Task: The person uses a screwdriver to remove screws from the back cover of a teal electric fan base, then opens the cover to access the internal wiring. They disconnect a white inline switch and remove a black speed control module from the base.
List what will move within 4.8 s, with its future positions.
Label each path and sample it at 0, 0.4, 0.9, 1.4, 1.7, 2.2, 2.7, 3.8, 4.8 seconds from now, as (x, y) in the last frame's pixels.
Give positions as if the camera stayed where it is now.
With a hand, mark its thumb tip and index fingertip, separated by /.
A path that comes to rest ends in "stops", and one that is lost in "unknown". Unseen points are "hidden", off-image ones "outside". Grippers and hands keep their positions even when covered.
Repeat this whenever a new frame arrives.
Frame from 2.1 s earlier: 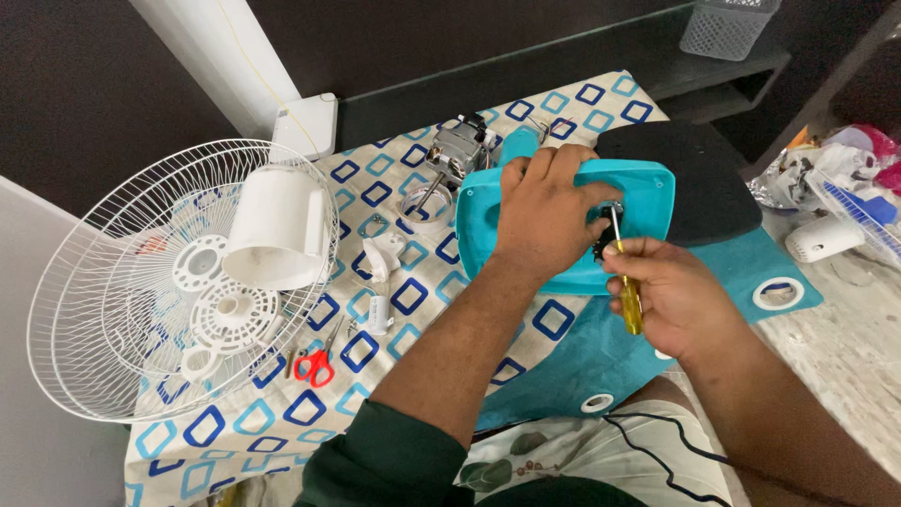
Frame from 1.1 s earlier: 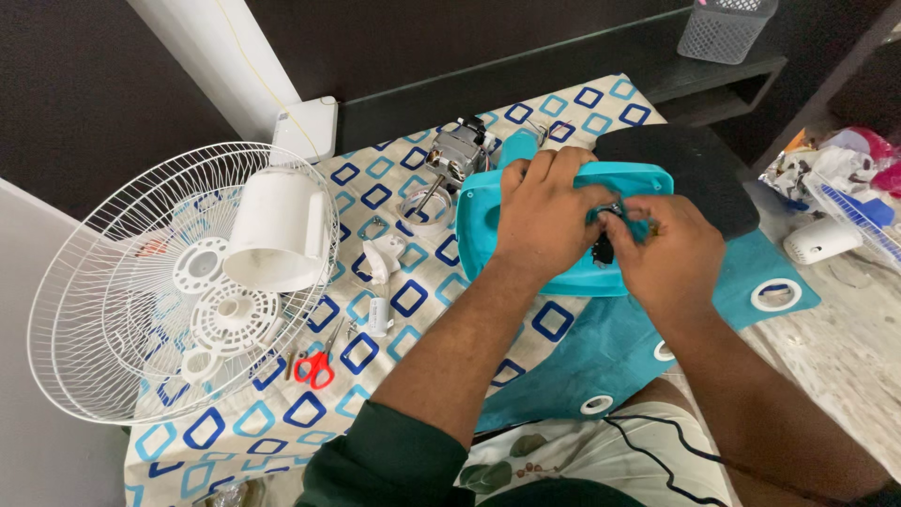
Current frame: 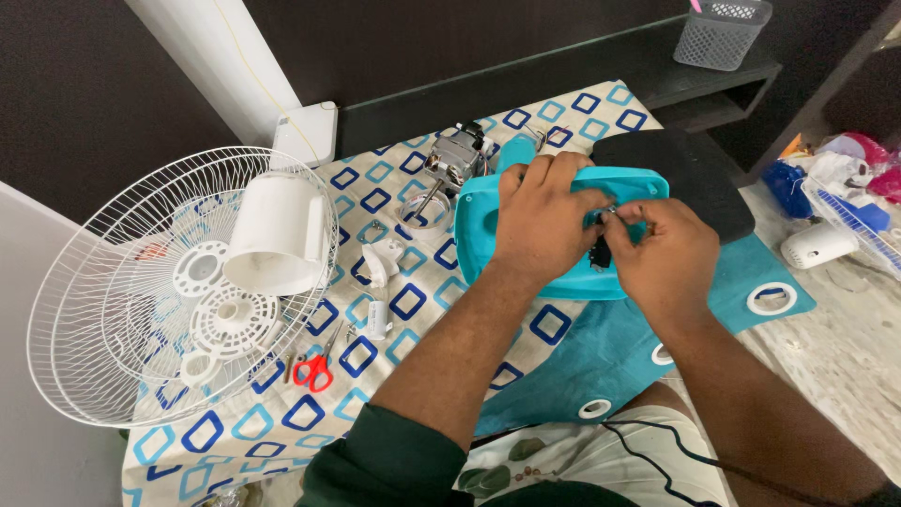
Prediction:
yellow-handled screwdriver: hidden hidden hidden (547, 318) (503, 325) (502, 323) (504, 324) hidden (558, 348)
black speed control module: (600, 251) (600, 251) (600, 251) (600, 251) (600, 251) (600, 251) (600, 251) (603, 242) (515, 329)
white wire: hidden hidden hidden (545, 227) (545, 227) (545, 227) (545, 227) (545, 227) (494, 269)
left hand: (599, 233)/(605, 207) (604, 231)/(607, 205) (592, 235)/(602, 199) (505, 327)/(510, 312) (478, 367)/(474, 357) (361, 362)/(354, 353) (333, 375)/(320, 358) (481, 283)/(474, 257) (518, 347)/(491, 309)
right hand: (608, 219)/(623, 213) (608, 226)/(618, 214) (595, 267)/(599, 262) (514, 323)/(516, 324) (483, 350)/(489, 355) (481, 343)/(485, 346) (486, 339)/(485, 338) (585, 254)/(618, 248) (521, 305)/(523, 313)

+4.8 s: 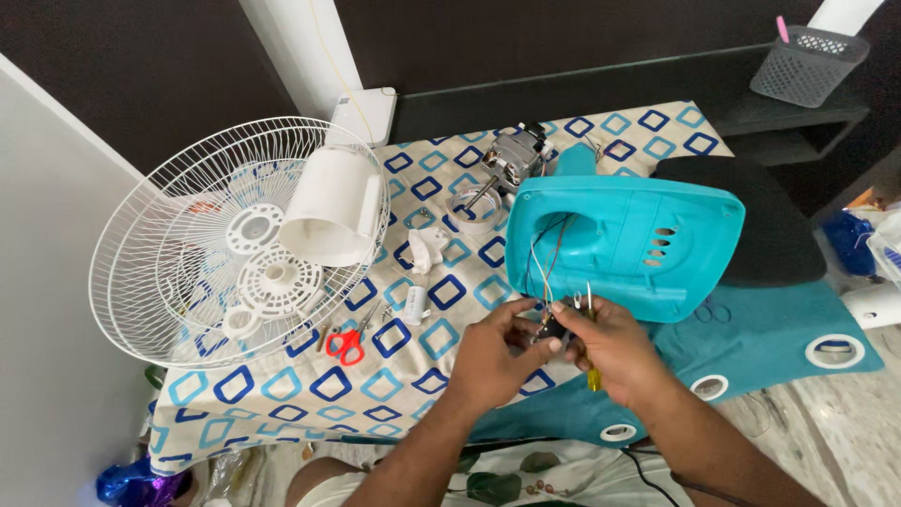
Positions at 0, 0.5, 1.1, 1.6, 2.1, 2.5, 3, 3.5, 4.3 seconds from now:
yellow-handled screwdriver: (593, 352) (595, 337) (598, 319) stops
black speed control module: (550, 327) (491, 317) (483, 315) (481, 308) (493, 318) (497, 312) (497, 311) (497, 308) (497, 304)
white wire: (538, 265) (525, 261) (516, 260) (511, 268) (509, 267) (509, 255) (512, 254) (509, 252) (548, 242)
left hand: (550, 345)/(526, 304) (485, 325)/(463, 281) (478, 322)/(466, 283) (477, 316)/(469, 274) (495, 308)/(492, 293) (494, 298)/(495, 296) (487, 301)/(491, 301) (485, 297)/(490, 303) (487, 313)/(483, 275)
right hand: (558, 305)/(557, 313) (550, 325)/(551, 310) (516, 308)/(520, 300) (506, 315)/(503, 306) (504, 315)/(503, 308) (501, 315)/(503, 307) (504, 312)/(507, 312) (512, 311)/(512, 308) (545, 282)/(546, 275)

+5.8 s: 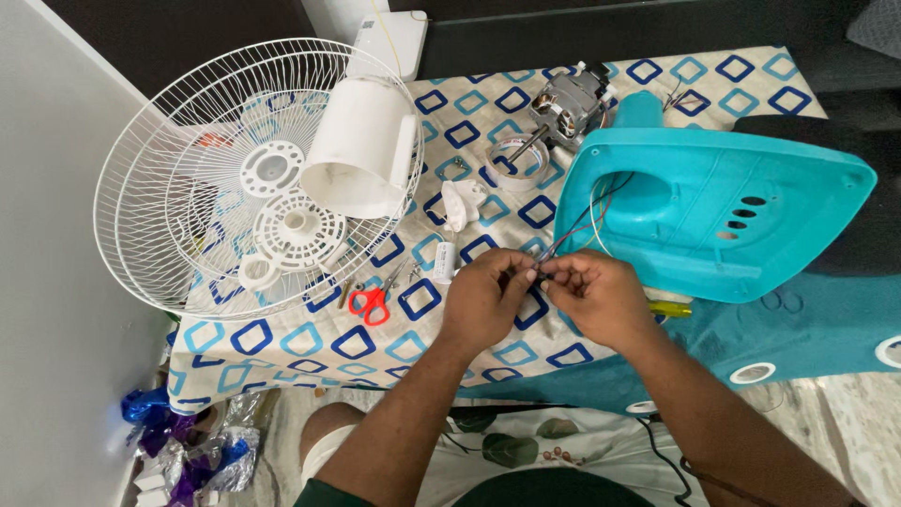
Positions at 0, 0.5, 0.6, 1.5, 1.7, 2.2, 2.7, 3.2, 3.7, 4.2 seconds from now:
left hand: (533, 274)/(531, 266) (531, 276)/(528, 273) (532, 276)/(529, 275) (527, 276)/(521, 270) (526, 276)/(521, 273) (540, 281)/(535, 282) (542, 286)/(535, 287) (549, 317)/(553, 303) (531, 289)/(531, 258) (532, 291)/(532, 265)
right hand: (545, 288)/(544, 273) (541, 287)/(544, 279) (542, 286)/(546, 280) (543, 286)/(549, 275) (544, 291)/(547, 270) (553, 286)/(561, 285) (595, 271)/(596, 272) (566, 292)/(567, 265) (588, 286)/(583, 262) (552, 284)/(548, 267)

